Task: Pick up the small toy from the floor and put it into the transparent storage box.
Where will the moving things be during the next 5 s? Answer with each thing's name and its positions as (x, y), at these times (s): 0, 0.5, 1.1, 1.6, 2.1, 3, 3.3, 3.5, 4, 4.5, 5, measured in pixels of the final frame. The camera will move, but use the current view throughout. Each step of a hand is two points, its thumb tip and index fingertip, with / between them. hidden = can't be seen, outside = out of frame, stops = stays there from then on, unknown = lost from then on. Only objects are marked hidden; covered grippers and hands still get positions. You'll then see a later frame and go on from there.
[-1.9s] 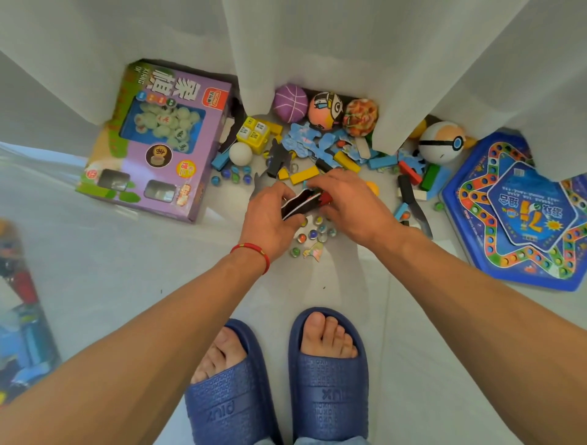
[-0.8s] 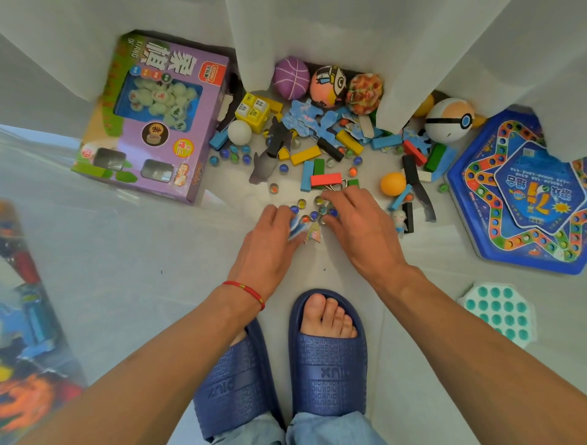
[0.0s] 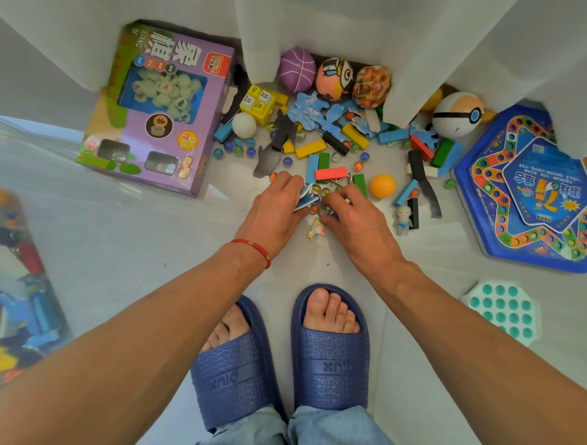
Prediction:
stack of flat puzzle pieces: (305, 197) (283, 196) (43, 398) hidden hidden hidden hidden hidden hidden hidden hidden
handful of glass marbles: (321, 202) (347, 218) (190, 311) hidden hidden hidden hidden hidden hidden hidden hidden
small flat cartoon charm: (316, 228) (316, 228) (316, 228) (316, 228) (316, 228) hidden hidden hidden hidden hidden (262, 296)
small white figurine: (403, 217) (403, 217) (403, 217) (403, 217) (403, 217) (408, 222) (423, 230) (421, 230) (415, 232) (409, 233) hidden
black block: (414, 213) (414, 213) (414, 213) (414, 213) (414, 213) (416, 215) (434, 227) (432, 228) (426, 232) (419, 235) (399, 294)
orange ping-pong ball: (382, 186) (382, 186) (382, 186) (382, 186) (382, 186) (382, 186) (382, 186) (382, 186) (387, 185) (412, 203) (372, 277)
left hand: (309, 203)/(300, 190) (302, 197)/(295, 195) (31, 334)/(58, 333) unknown
right hand: (326, 217)/(328, 203) (345, 210)/(345, 206) (156, 269)/(156, 310) unknown

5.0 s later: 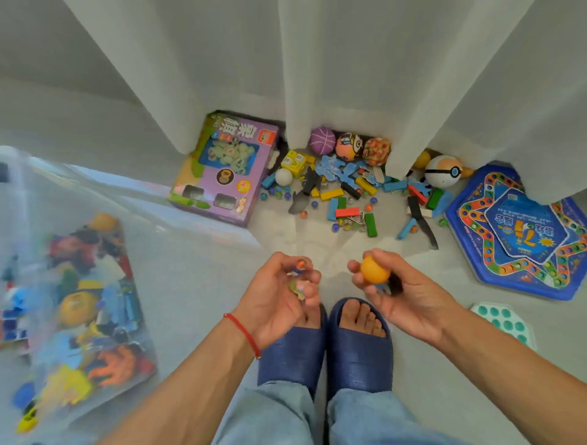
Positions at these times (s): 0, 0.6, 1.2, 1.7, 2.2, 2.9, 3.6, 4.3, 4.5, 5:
orange ping-pong ball: (374, 269) outside hidden hidden hidden hidden hidden hidden hidden hidden
green block: (371, 225) (371, 225) (371, 225) (371, 225) (367, 222) (366, 241) (364, 260) (325, 255) (318, 258) (288, 283)
red block: (348, 212) (348, 212) (348, 212) (348, 212) (348, 212) (348, 212) (348, 212) (345, 213) (342, 225) (366, 244)
metal ring puzzle: (355, 220) (355, 220) (355, 220) (355, 220) (355, 220) (355, 220) (355, 220) (360, 240) (362, 246) (367, 263)
few glass marbles: (349, 227) (349, 227) (349, 227) (349, 227) (349, 227) (351, 247) (328, 255) (316, 255) hidden hidden
left hand: (306, 264)/(307, 268) outside outside (306, 247)/(311, 239) (343, 232)/(345, 213) (343, 252)/(344, 247) (333, 244)/(341, 246) (327, 232)/(337, 237) (323, 232)/(329, 240) (292, 255)/(299, 266)
right hand: (367, 252)/(361, 258) outside (23, 225)/(55, 233) (396, 222)/(396, 220) (356, 233)/(369, 211) (357, 247)/(361, 239) (366, 245)/(368, 243) (344, 222)/(353, 205) (353, 231)/(351, 222) (362, 247)/(358, 253)

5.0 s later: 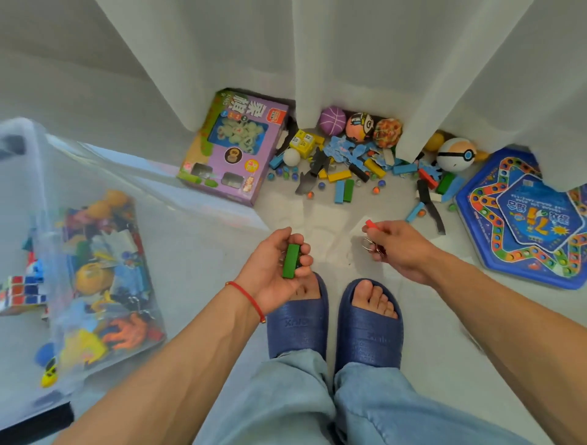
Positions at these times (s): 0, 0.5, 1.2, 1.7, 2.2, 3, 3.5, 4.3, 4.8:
green block: (291, 261) outside outside hidden hidden hidden hidden hidden hidden
red block: (371, 226) outside hidden hidden hidden hidden hidden hidden hidden
metal ring puzzle: (371, 245) outside hidden hidden hidden hidden hidden hidden hidden
light blue block: (415, 213) (415, 213) (415, 213) (415, 213) (415, 213) (400, 213) (390, 213) (328, 224) (274, 233)
long dark flat puzzle piece: (436, 217) (436, 217) (436, 217) (436, 217) (436, 217) (443, 223) (448, 227) (402, 244) (357, 248)
black block: (424, 191) (424, 191) (424, 191) (424, 191) (424, 191) (424, 191) (424, 191) (399, 189) (318, 199)
white block: (435, 196) (435, 196) (435, 196) (435, 196) (435, 196) (435, 196) (420, 200) (393, 208) (334, 221)
left hand: (296, 233)/(302, 244) outside outside (298, 230)/(312, 232) (414, 223)/(407, 208) (417, 209)/(424, 199) (388, 204)/(393, 204) (346, 206)/(356, 208) (287, 204)/(294, 209)
right hand: (367, 229)/(362, 235) outside (52, 242)/(89, 248) (445, 181)/(444, 193) (434, 219)/(445, 216) (456, 212)/(457, 201) (449, 187)/(440, 193) (395, 200)/(383, 205) (309, 179)/(302, 213)

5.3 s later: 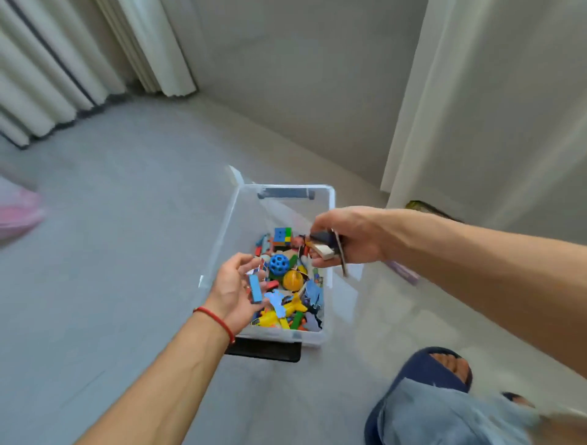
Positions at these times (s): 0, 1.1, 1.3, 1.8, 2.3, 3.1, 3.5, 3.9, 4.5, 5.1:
dolphin-shaped puzzle piece: (466, 286) (466, 286) (466, 286) (468, 292) (471, 298) (473, 305) (473, 305) (475, 308) (462, 302) (344, 295)
light blue block: (496, 306) (496, 306) (496, 306) (496, 306) (498, 310) (512, 340) (512, 340) (514, 337) (564, 359) (402, 248)
green block: (503, 308) (503, 308) (503, 308) (503, 308) (510, 307) (526, 337) (526, 337) (527, 336) (553, 355) (419, 268)
left hand: (257, 258)/(269, 262) (474, 311)/(478, 307) (479, 310)/(478, 296) (472, 302)/(474, 284) (469, 320)/(463, 308) (496, 339)/(487, 331) (493, 336)/(490, 332) (467, 304)/(469, 315) (462, 308)/(448, 305) (345, 297)/(350, 299)
right hand: (314, 231)/(313, 234) outside (553, 340)/(553, 329) (530, 324)/(532, 315) (507, 313)/(500, 310) (543, 331)/(552, 336) (557, 335)/(560, 345) (505, 325)/(540, 342) (553, 347)/(549, 361) (385, 266)/(385, 273)

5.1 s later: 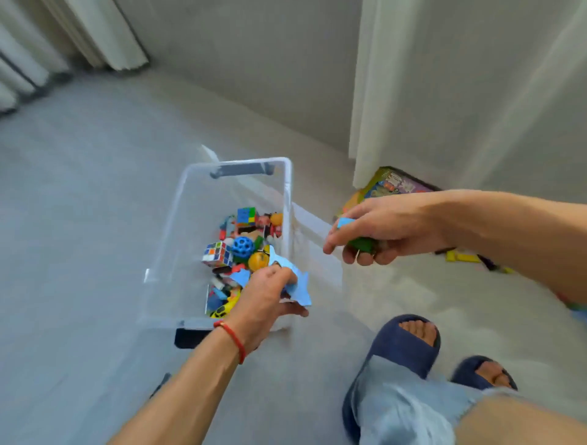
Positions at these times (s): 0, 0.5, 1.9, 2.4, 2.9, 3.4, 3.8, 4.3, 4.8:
black block: hidden hidden (441, 251) (445, 283) (433, 258) (423, 262) hidden hidden hidden
yellow block: hidden hidden hidden (444, 293) (434, 265) (423, 259) (430, 282) (403, 267) (395, 268)
left hand: (294, 279)/(298, 282) (214, 256)/(219, 258) (422, 266)/(431, 254) (438, 289)/(441, 280) (433, 265)/(438, 267) (424, 243)/(432, 254) (431, 264)/(441, 269) (412, 248)/(414, 259) (403, 250)/(405, 260)
right hand: (326, 244)/(330, 252) (237, 215)/(252, 218) (443, 261)/(451, 251) (454, 296)/(450, 279) (485, 274)/(486, 272) (472, 268)/(467, 271) (425, 267)/(420, 266) (426, 247)/(437, 235) (414, 245)/(424, 233)

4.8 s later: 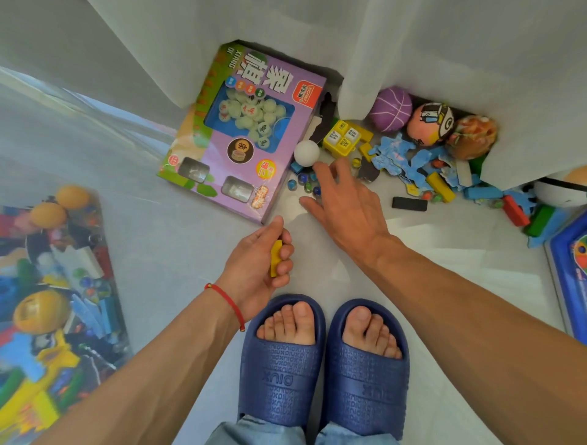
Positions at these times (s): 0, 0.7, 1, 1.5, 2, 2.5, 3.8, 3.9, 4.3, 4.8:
yellow block: (275, 258) (273, 272) (270, 307) outside outside hidden hidden hidden hidden hidden
white ping-pong ball: (306, 152) (306, 152) (306, 152) (306, 152) (306, 152) (306, 152) hidden hidden hidden (423, 351)
black block: (409, 204) (409, 204) (409, 204) hidden hidden hidden (446, 239) (450, 226) (433, 265) (396, 349)
pair of blue marbles: (296, 183) (296, 183) (296, 183) (296, 183) (296, 183) (296, 183) (319, 210) (321, 212) (328, 226) (292, 326)
left hand: (284, 219)/(289, 240) (280, 229)/(286, 252) (277, 257)/(283, 284) outside/(12, 407) outside (200, 331)/(211, 299) (311, 213)/(320, 212) (324, 214)/(332, 210) (339, 207)/(355, 215) (307, 303)/(327, 309)
right hand: (306, 196)/(320, 168) (350, 218)/(336, 208) (375, 237)/(364, 226) (149, 383)/(175, 350) unknown

